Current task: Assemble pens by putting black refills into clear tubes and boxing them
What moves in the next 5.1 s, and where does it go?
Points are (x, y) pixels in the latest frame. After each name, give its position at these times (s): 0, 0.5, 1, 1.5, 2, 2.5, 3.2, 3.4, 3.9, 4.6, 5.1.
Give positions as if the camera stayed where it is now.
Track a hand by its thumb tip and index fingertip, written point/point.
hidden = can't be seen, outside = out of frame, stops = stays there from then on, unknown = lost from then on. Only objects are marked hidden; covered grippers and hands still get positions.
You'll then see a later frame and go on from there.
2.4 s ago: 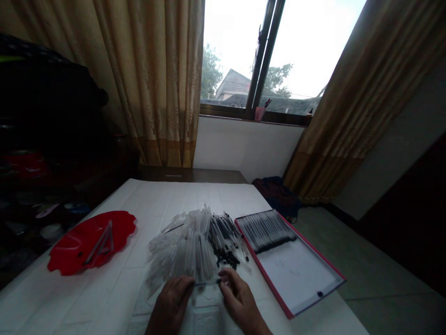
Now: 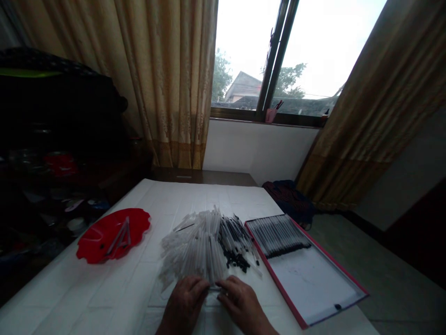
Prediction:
clear pen with black refill: (213, 287) (230, 257) (230, 266) (228, 271) (226, 271) (222, 272) (218, 287) (219, 289) (219, 291) (223, 277) (269, 239)
left hand: (207, 291)/(210, 286) (170, 266)/(173, 262) (175, 257)/(178, 255) (175, 248)/(177, 247) (199, 261)/(199, 257) (209, 269)/(212, 265) (210, 285)/(212, 287) (211, 288)/(213, 287) (211, 289)/(214, 289) (204, 274)/(206, 266) (200, 271)/(201, 268)
right hand: (221, 295)/(215, 283) (239, 273)/(235, 269) (238, 277)/(234, 272) (238, 282)/(232, 275) (239, 282)/(232, 274) (237, 283)/(229, 278) (234, 295)/(233, 300) (234, 296)/(234, 302) (237, 298)/(233, 305) (241, 288)/(235, 289) (272, 241)/(270, 241)

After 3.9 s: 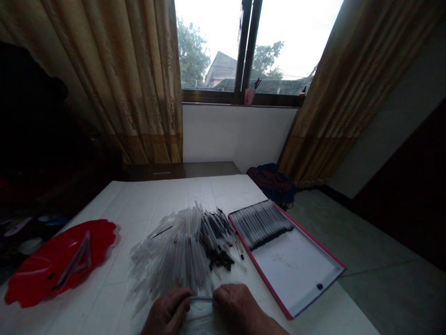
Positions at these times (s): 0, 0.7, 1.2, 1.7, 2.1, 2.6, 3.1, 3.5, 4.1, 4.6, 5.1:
clear pen with black refill: (201, 299) (204, 284) (252, 232) (243, 226) hidden hidden hidden hidden hidden hidden hidden
clear pen tube: hidden hidden hidden hidden hidden hidden hidden (217, 268) (191, 279) stops
thin black refill: hidden hidden hidden hidden hidden hidden hidden hidden hidden (224, 242) (236, 257)
left hand: (191, 302)/(195, 299) (181, 288)/(186, 274) (175, 286)/(181, 276) unknown
right hand: (222, 300)/(218, 308) (223, 293)/(218, 294) (255, 234)/(253, 233) (247, 227)/(247, 228) (247, 229)/(246, 230) (224, 247)/(217, 237) (219, 244)/(214, 240) (230, 267)/(223, 265) (229, 254)/(224, 249) (226, 247)/(223, 243) (250, 255)/(246, 254)

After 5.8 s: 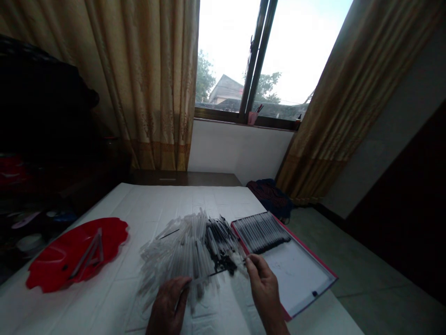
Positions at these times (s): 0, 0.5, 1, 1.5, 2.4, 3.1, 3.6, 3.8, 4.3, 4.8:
clear pen tube: (197, 279) (203, 282) (202, 282) (200, 283) (201, 283) (203, 287) stops
small black pen tip: hidden hidden hidden hidden (231, 282) (224, 282) (220, 286) stops
left hand: (187, 293)/(190, 280) (191, 298)/(196, 285) (191, 298)/(195, 284) (191, 296)/(195, 283) (192, 296)/(196, 285) (192, 298)/(198, 287) stops
right hand: (247, 259)/(245, 261) (224, 281)/(217, 274) (250, 268)/(244, 263) (247, 265)/(244, 264) (241, 261)/(239, 261) (226, 286)/(223, 280) (221, 290)/(219, 286) (221, 288)/(219, 284) (221, 284)/(218, 283) (220, 287)/(215, 286)

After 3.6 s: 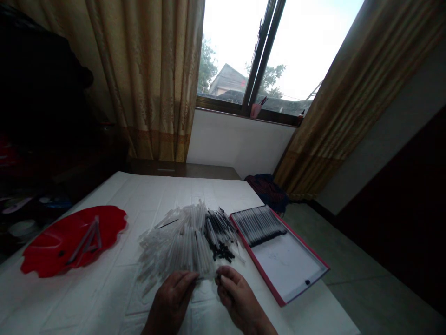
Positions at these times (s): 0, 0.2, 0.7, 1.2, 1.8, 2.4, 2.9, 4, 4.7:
left hand: (193, 287)/(199, 276) (192, 287)/(199, 276) (193, 287)/(198, 276) (193, 286)/(199, 275) (194, 286)/(200, 277) (191, 284)/(196, 273) (195, 286)/(201, 278) (195, 286)/(201, 280) (191, 281)/(192, 268)
right hand: (220, 278)/(218, 274) (221, 276)/(218, 272) (220, 273)/(217, 271) (219, 275)/(214, 274) (220, 278)/(216, 274) (223, 287)/(221, 292) (217, 284)/(214, 272) (220, 275)/(218, 287) (223, 267)/(217, 273)

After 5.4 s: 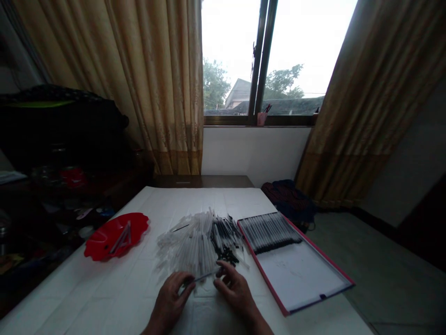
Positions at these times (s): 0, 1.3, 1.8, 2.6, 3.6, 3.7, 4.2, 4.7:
clear pen tube: (202, 277) (214, 253) (206, 259) (205, 261) (205, 262) (204, 264) (205, 269) (206, 273)
left hand: (195, 284)/(194, 279) (189, 254)/(188, 253) (193, 255)/(193, 255) (194, 256)/(193, 256) (193, 262)/(196, 260) (191, 264)/(196, 262) (196, 267)/(200, 270) (200, 269)/(200, 273)
right hand: (218, 277)/(217, 264) (221, 256)/(217, 257) (216, 261)/(214, 260) (215, 263)/(212, 263) (215, 264)/(213, 264) (214, 265)/(212, 265) (217, 274)/(211, 275) (218, 277)/(216, 285)

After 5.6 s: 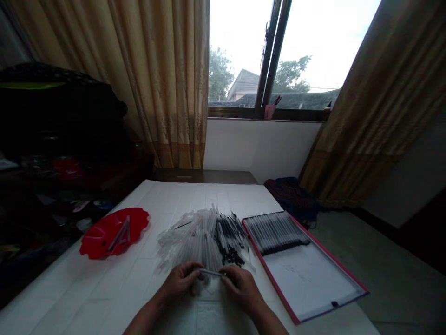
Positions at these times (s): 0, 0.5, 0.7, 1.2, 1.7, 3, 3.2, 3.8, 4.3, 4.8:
clear pen tube: (212, 273) (241, 259) (269, 246) (259, 232) hidden hidden hidden hidden hidden hidden
clear pen tube: hidden hidden hidden hidden hidden (231, 257) (211, 261) (196, 265) stops
left hand: (204, 270)/(204, 269) (194, 264)/(197, 260) (188, 260)/(193, 256) (179, 252)/(185, 250) (177, 254)/(180, 248) (188, 263)/(190, 255) (202, 274)/(203, 262) (194, 275)/(193, 266) (192, 275)/(192, 266) (188, 272)/(191, 264)
right hand: (224, 277)/(218, 276) (252, 270)/(248, 270) (277, 258)/(272, 257) (259, 234)/(258, 233) (252, 237)/(250, 237) (243, 257)/(240, 259) (221, 261)/(218, 264) (224, 275)/(222, 271) (230, 276)/(226, 277) (228, 269)/(224, 270)

